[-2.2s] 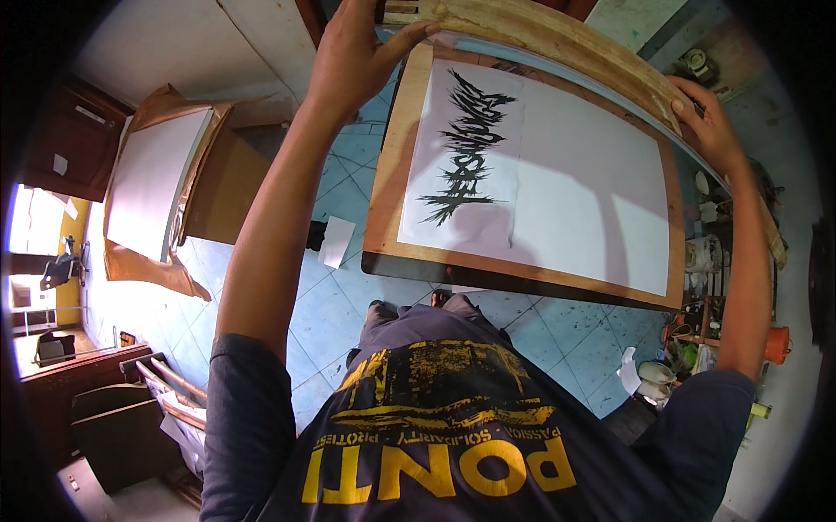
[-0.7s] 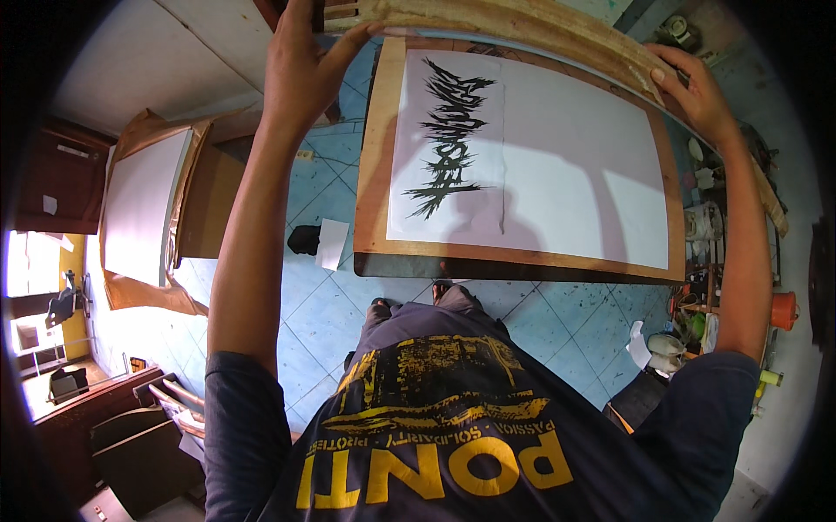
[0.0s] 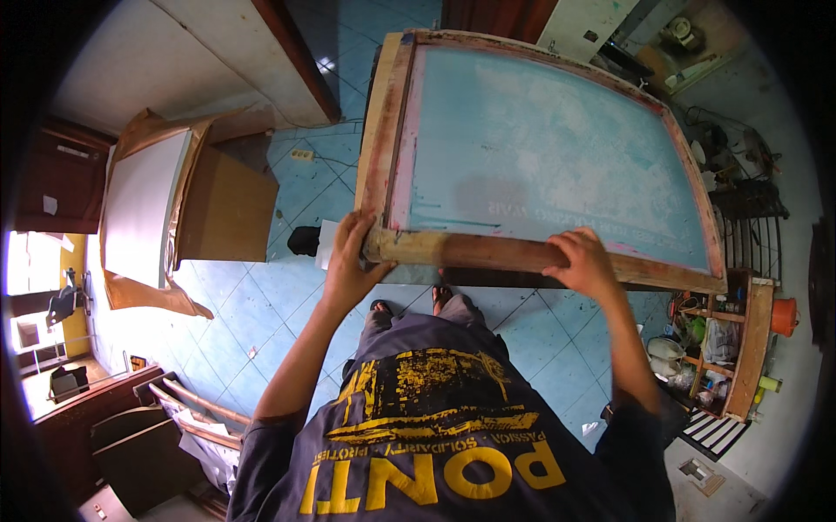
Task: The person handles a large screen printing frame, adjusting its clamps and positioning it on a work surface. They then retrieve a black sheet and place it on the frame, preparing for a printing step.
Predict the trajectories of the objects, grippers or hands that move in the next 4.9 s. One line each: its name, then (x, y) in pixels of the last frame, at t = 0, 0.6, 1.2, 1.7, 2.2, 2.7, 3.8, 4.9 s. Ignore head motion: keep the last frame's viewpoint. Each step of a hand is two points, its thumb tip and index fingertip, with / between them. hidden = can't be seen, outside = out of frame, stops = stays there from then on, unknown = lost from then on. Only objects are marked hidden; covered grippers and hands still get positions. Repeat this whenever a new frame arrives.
wooden screen printing frame with teal mesh: (546, 150) (541, 165) (531, 167) (537, 174) stops
left hand: (388, 263)/(370, 218) (395, 279)/(388, 246) (394, 277)/(384, 250) (447, 286)/(448, 254) (444, 289)/(449, 257) (448, 290)/(448, 262) (447, 285)/(452, 255) (654, 301)/(651, 280)
right hand: (547, 271)/(552, 241) (510, 285)/(515, 264) (499, 286)/(514, 259) (495, 289)/(514, 267) (492, 293)/(511, 270) (494, 293)/(511, 271) (500, 291)/(516, 253) (670, 380)/(670, 376)

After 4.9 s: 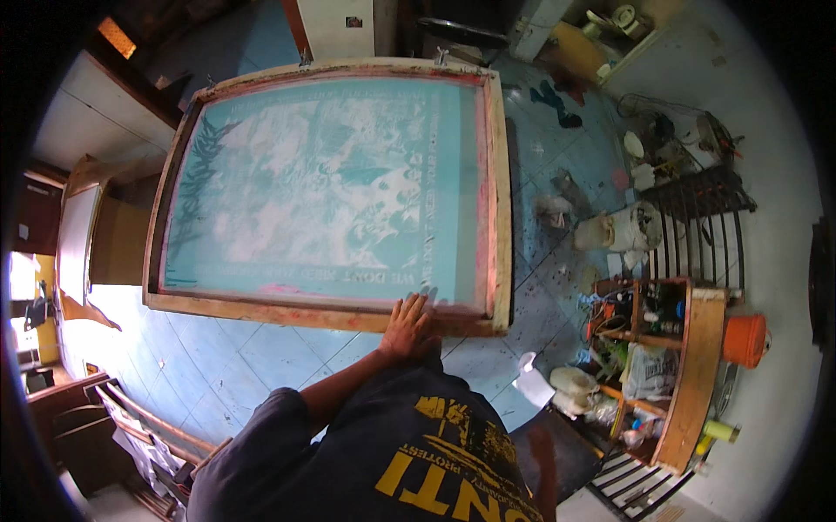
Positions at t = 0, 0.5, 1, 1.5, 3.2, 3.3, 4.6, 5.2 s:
left hand: (435, 340)/(431, 311) (435, 318)/(407, 301) (435, 323)/(403, 344) (453, 347)/(443, 361) (544, 318)/(546, 315) (546, 322)/(549, 319) (499, 457)/(502, 454) (406, 512)/(410, 507)
right hand: (524, 436)/(528, 430) (584, 359)/(582, 354) (594, 208)/(589, 202) (570, 187)/(566, 185) (536, 158)/(528, 155) (536, 161)/(527, 158) (465, 381)/(452, 371) (384, 383)/(382, 370)

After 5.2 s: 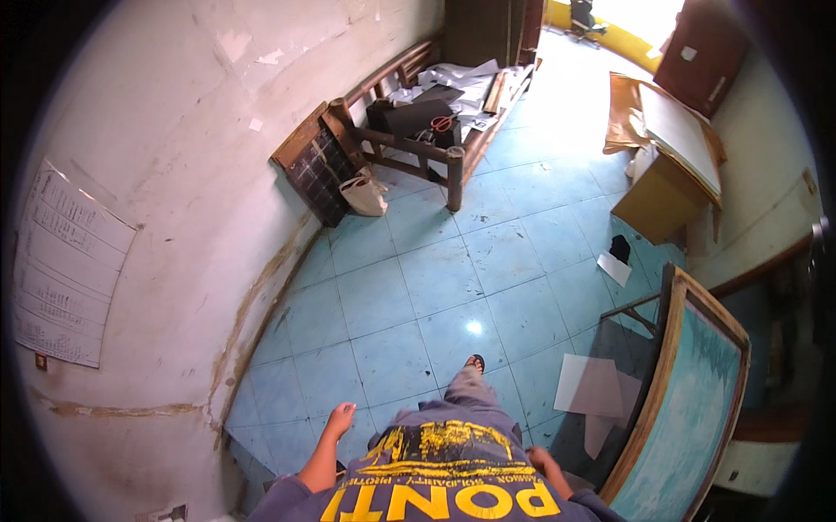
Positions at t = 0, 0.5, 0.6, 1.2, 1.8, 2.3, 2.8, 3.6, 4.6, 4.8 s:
left hand: (355, 407)/(353, 407) (356, 310)/(350, 311) (342, 276)/(337, 277) (344, 182)/(338, 182) (354, 198)/(354, 196) (354, 203)/(351, 201) (367, 202)/(368, 201) (370, 217)/(371, 218) (351, 187)/(350, 187) (347, 177)/(346, 180)
right hand: (519, 454)/(525, 451) (501, 258)/(505, 253) (481, 255)/(485, 251) (408, 196)/(412, 197) (360, 187)/(358, 183) (367, 209)/(369, 208) (381, 210)/(381, 210) (378, 195)/(376, 196) (363, 197)/(365, 195) (352, 180)/(354, 178)

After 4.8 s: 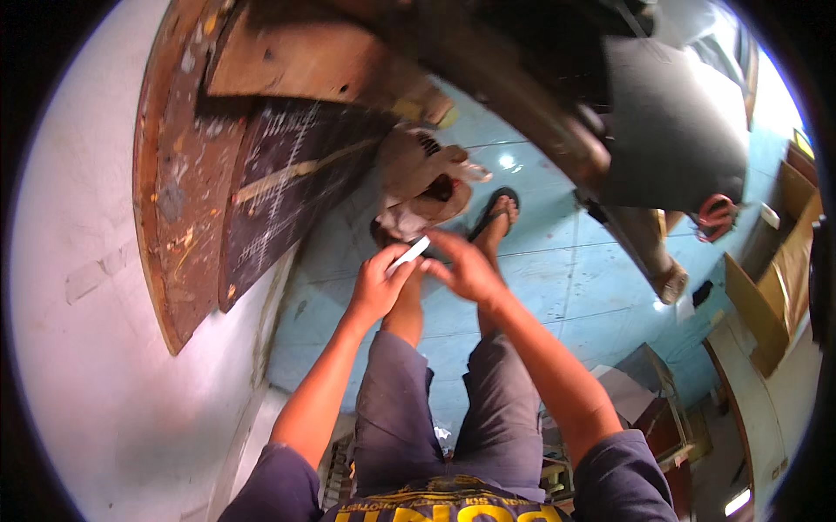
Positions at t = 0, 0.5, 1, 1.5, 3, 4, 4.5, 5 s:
black sheet: (673, 128) (673, 128) (675, 119) (739, 227) hidden hidden hidden hidden
red-handled scissors: (720, 215) (720, 215) (725, 211) (641, 449) (776, 384) (798, 330) (807, 340) (807, 340)
roll of white tape: (410, 253) (387, 365) (551, 136) (609, 266) hidden hidden hidden hidden
left hand: (411, 262)/(407, 262) (383, 366)/(378, 369) (594, 146)/(554, 123) (658, 218)/(641, 219) unknown
right hand: (426, 268)/(427, 235) (688, 207)/(677, 228) (695, 195)/(703, 219) (624, 432)/(612, 429) (770, 373)/(767, 372) (791, 324)/(788, 333) unknown

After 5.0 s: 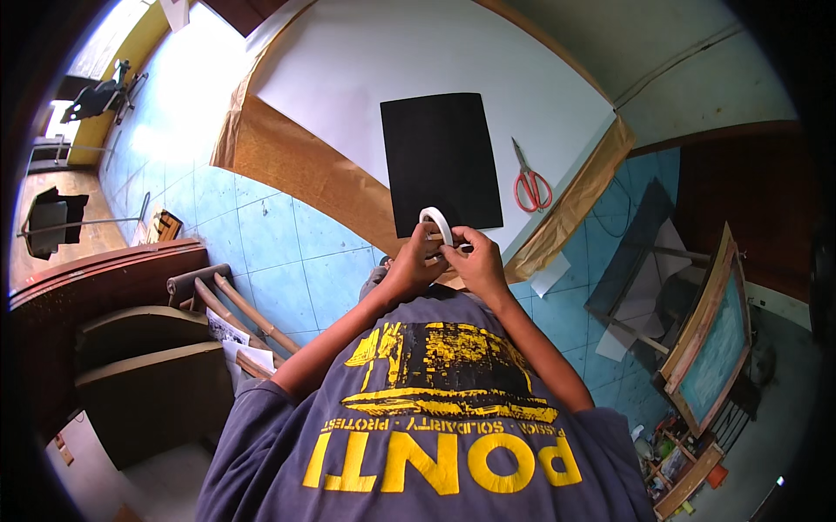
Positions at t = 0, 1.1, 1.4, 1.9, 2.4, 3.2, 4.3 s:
roll of white tape: (435, 227) (448, 231) (444, 231) (440, 243) (429, 256) (404, 233) (382, 254)
left hand: (447, 261)/(439, 234) (449, 265)/(446, 250) (450, 264)/(443, 251) (448, 272)/(441, 260) (436, 259)/(435, 252) (407, 231)/(408, 228) (384, 238)/(382, 219)
right hand: (445, 249)/(450, 235) (460, 244)/(467, 238) (460, 243)/(465, 241) (463, 243)/(467, 245) (489, 246)/(489, 241) (500, 221)/(501, 220) (477, 218)/(478, 221)

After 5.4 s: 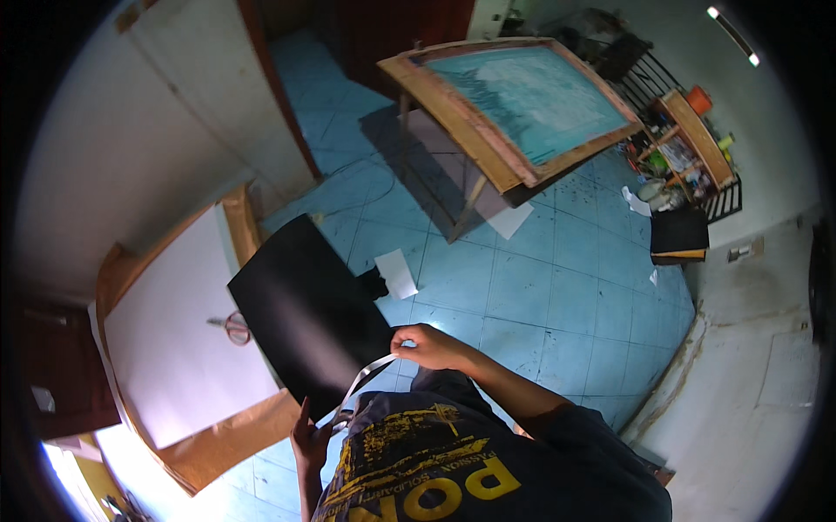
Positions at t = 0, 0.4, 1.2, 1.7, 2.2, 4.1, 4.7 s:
black sheet: (310, 313) (473, 196) (541, 104) (536, 104) (536, 117) stops
roll of white tape: (334, 423) (396, 281) (472, 117) (478, 104) (479, 116) hidden hidden
left hand: (330, 426)/(307, 395) (399, 285)/(400, 246) (483, 119)/(488, 109) (487, 107)/(496, 103) (485, 117)/(496, 117) (480, 107)/(480, 105) (481, 105)/(482, 105)
right hand: (394, 353)/(395, 352) (513, 279)/(510, 282) (544, 166)/(540, 168) (538, 149)/(535, 153) (528, 159)/(525, 161) (525, 166)/(522, 167) (525, 166)/(523, 169)

